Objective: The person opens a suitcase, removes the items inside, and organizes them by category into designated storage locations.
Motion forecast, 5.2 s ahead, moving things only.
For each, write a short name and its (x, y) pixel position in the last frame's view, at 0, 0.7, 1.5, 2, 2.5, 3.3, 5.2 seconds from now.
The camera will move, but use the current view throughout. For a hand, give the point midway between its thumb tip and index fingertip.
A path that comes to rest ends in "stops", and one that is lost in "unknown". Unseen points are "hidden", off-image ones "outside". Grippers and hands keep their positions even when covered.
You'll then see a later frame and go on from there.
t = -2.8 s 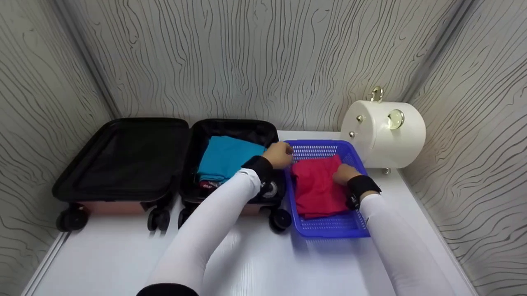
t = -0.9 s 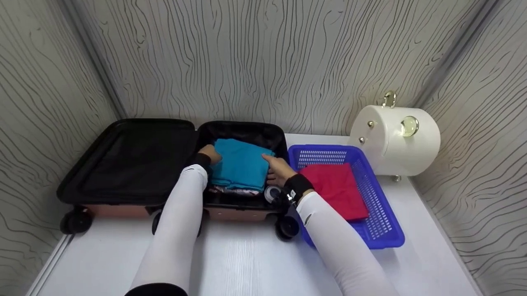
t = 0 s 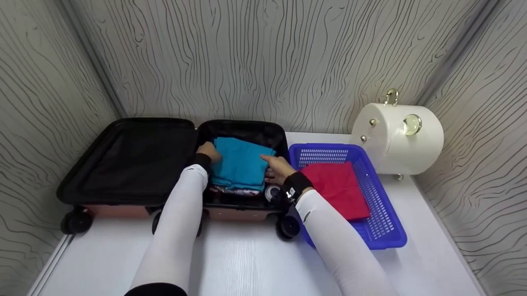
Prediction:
teal folded shirt: (241, 164) (245, 163) (289, 131) (320, 147) (334, 175) (331, 193) (337, 189)
dark red garment with floral ruffle: (237, 192) (237, 192) (237, 192) (237, 192) (237, 192) (237, 192) (244, 172)
left hand: (223, 165) (234, 154) (295, 126) (303, 140) (322, 177) (313, 187) (234, 180)
right hand: (274, 164) (268, 175) (298, 155) (349, 149) (363, 169) (360, 187) (263, 177)

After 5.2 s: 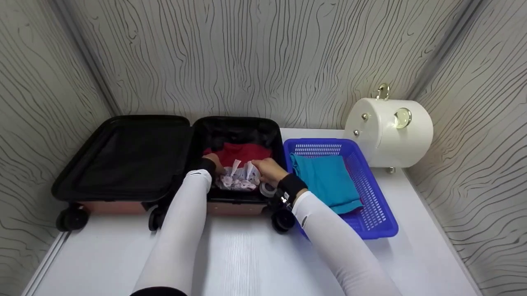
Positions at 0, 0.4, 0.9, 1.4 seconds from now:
dark red garment with floral ruffle: (239, 165) (245, 164) (258, 143) hidden
left hand: (229, 176) (232, 170) (255, 147) unknown

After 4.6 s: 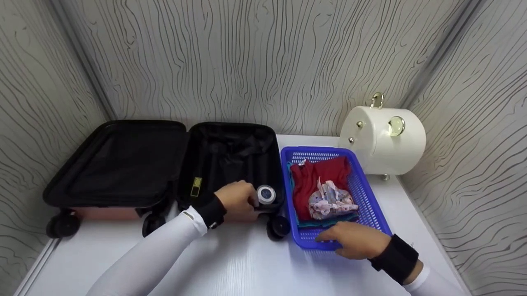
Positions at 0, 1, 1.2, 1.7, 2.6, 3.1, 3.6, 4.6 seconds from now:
blue plastic basket: (333, 197) (325, 172) (323, 166) (319, 157) (316, 150) stops
cream cosmetic organizer with gold handles: (383, 141) (383, 141) (383, 141) (383, 141) (383, 141) (383, 140) (383, 140) (390, 153)
right hand: (332, 255) (324, 216) (321, 208) (319, 195) (323, 173) (395, 130) (408, 132) (422, 145)

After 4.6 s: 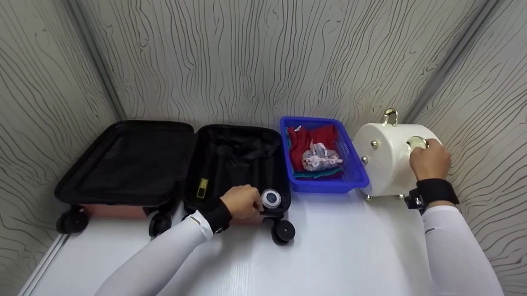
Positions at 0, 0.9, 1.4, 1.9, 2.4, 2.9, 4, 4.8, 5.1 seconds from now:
cream cosmetic organizer with gold handles: (398, 160) (413, 189) (419, 207) (415, 221) (390, 222) (381, 222) (383, 224) stops
cream organizer drawer with gold knob: (375, 145) (375, 145) (375, 145) (375, 145) (375, 145) (375, 145) (375, 145) (375, 145) (356, 214)
left hand: (266, 218) (266, 219) (266, 219) (265, 218) (266, 218) (265, 219) (269, 218) (339, 223) (355, 228)
right hand: (431, 152) (454, 186) (462, 209) (455, 224) (433, 227) (422, 228) (370, 169) (366, 185) (367, 184)

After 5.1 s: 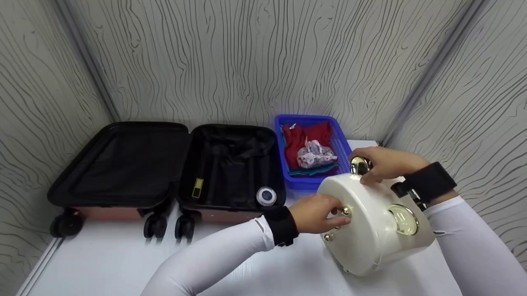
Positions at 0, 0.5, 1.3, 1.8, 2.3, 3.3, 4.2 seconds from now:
cream organizer drawer with gold knob: (349, 211) (347, 214) (337, 223) stops
small round jar with dark-centered lid: (266, 196) (266, 196) (266, 196) (266, 196) (266, 196) (268, 197) (335, 198)
left hand: (350, 224) (348, 224) (318, 231) (312, 228) (279, 185) (270, 204) (335, 207)

